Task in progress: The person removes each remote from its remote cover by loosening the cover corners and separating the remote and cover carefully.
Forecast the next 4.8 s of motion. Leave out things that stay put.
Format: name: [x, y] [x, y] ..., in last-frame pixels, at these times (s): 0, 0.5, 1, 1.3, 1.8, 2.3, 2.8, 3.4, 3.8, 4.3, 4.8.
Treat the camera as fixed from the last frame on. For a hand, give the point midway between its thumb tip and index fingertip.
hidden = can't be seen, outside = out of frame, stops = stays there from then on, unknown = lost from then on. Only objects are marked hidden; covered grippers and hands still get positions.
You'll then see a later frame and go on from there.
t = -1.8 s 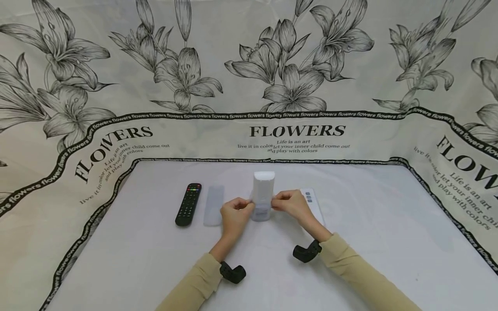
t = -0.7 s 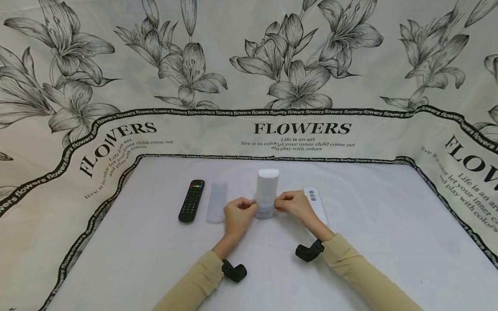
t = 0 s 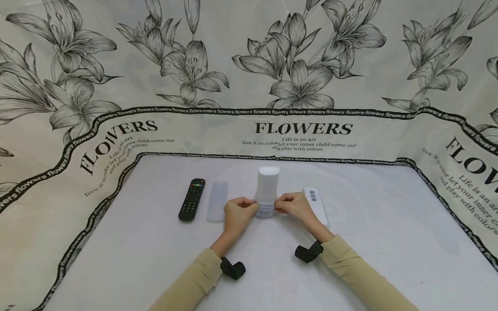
white remote with colored buttons: [267, 189] [267, 189] [267, 189] [268, 192] [268, 195] [267, 197] [260, 200] [265, 216] [267, 214] [269, 210] [263, 209]
translucent silicone remote cover: [265, 209] [265, 209] [265, 209] [265, 210] [266, 212] [265, 213] [262, 190] [264, 191] [268, 189] stops
left hand: [263, 204] [263, 205] [263, 204] [264, 205] [264, 204] [263, 202] [261, 197] [262, 190] [265, 190] [275, 206] [270, 203]
right hand: [282, 204] [282, 205] [282, 205] [282, 205] [285, 206] [283, 204] [282, 199] [281, 196] [281, 196] [284, 192] [289, 183]

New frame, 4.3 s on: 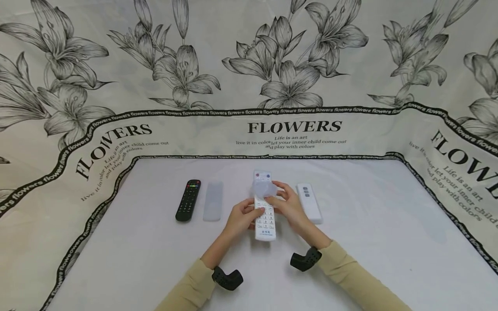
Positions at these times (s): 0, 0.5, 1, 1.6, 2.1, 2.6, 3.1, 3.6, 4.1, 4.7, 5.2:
white remote with colored buttons: [264, 207] [258, 206] [259, 209] [260, 210] [260, 210] [261, 213] [254, 207] [254, 206] [258, 205] stops
right hand: [277, 189] [282, 180] [277, 176] [277, 177] [276, 175] [272, 172] [261, 170] [262, 169] [263, 168] [266, 167] [268, 166]

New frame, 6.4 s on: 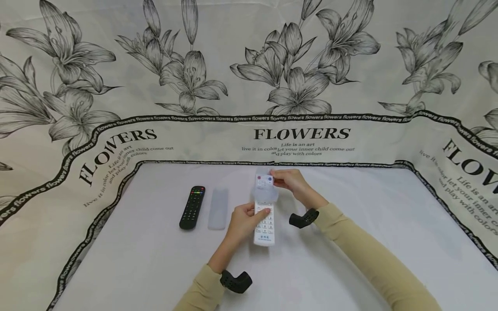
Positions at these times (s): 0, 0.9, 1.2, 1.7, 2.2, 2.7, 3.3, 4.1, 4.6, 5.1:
right hand: [279, 173] [277, 174] [277, 175] [273, 174] [268, 178] [270, 176] [269, 174] [268, 173] [273, 174] [278, 176]

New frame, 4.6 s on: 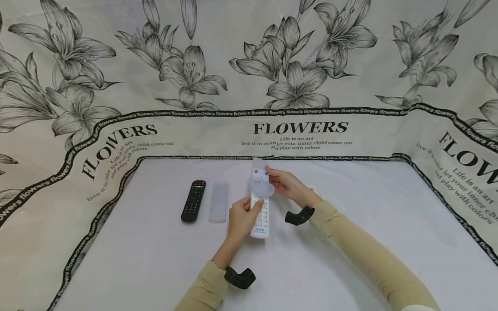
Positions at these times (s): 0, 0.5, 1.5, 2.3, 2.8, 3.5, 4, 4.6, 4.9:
white remote with colored buttons: [260, 206] [264, 206] [269, 211] [261, 207] [263, 202] [271, 211] [263, 208] stops
translucent silicone remote cover: [261, 180] [265, 182] [269, 185] [266, 182] [267, 176] [275, 176] [268, 174] stops
left hand: [268, 198] [274, 203] [280, 210] [269, 197] [271, 195] [278, 205] [271, 201] [272, 203] [273, 205]
right hand: [272, 168] [277, 170] [277, 171] [270, 171] [271, 166] [280, 159] [278, 164] [277, 168] [277, 169]

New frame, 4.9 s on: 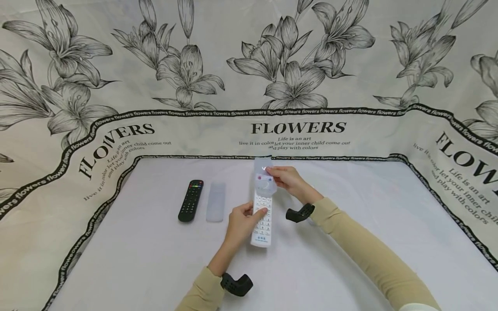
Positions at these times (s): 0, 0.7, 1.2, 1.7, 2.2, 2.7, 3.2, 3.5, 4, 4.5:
white remote with colored buttons: [263, 211] [262, 214] [261, 216] [262, 216] [262, 219] [263, 220] [265, 220] [262, 219] [255, 209] [252, 205]
translucent silicone remote cover: [265, 177] [264, 180] [265, 180] [266, 179] [266, 180] [267, 178] [270, 176] [267, 171] [271, 167] [273, 170]
left hand: [270, 205] [269, 208] [268, 210] [270, 210] [270, 213] [270, 214] [272, 215] [268, 216] [261, 205] [256, 200]
right hand: [275, 169] [274, 170] [274, 170] [275, 169] [274, 171] [275, 170] [279, 167] [278, 163] [282, 161] [283, 162]

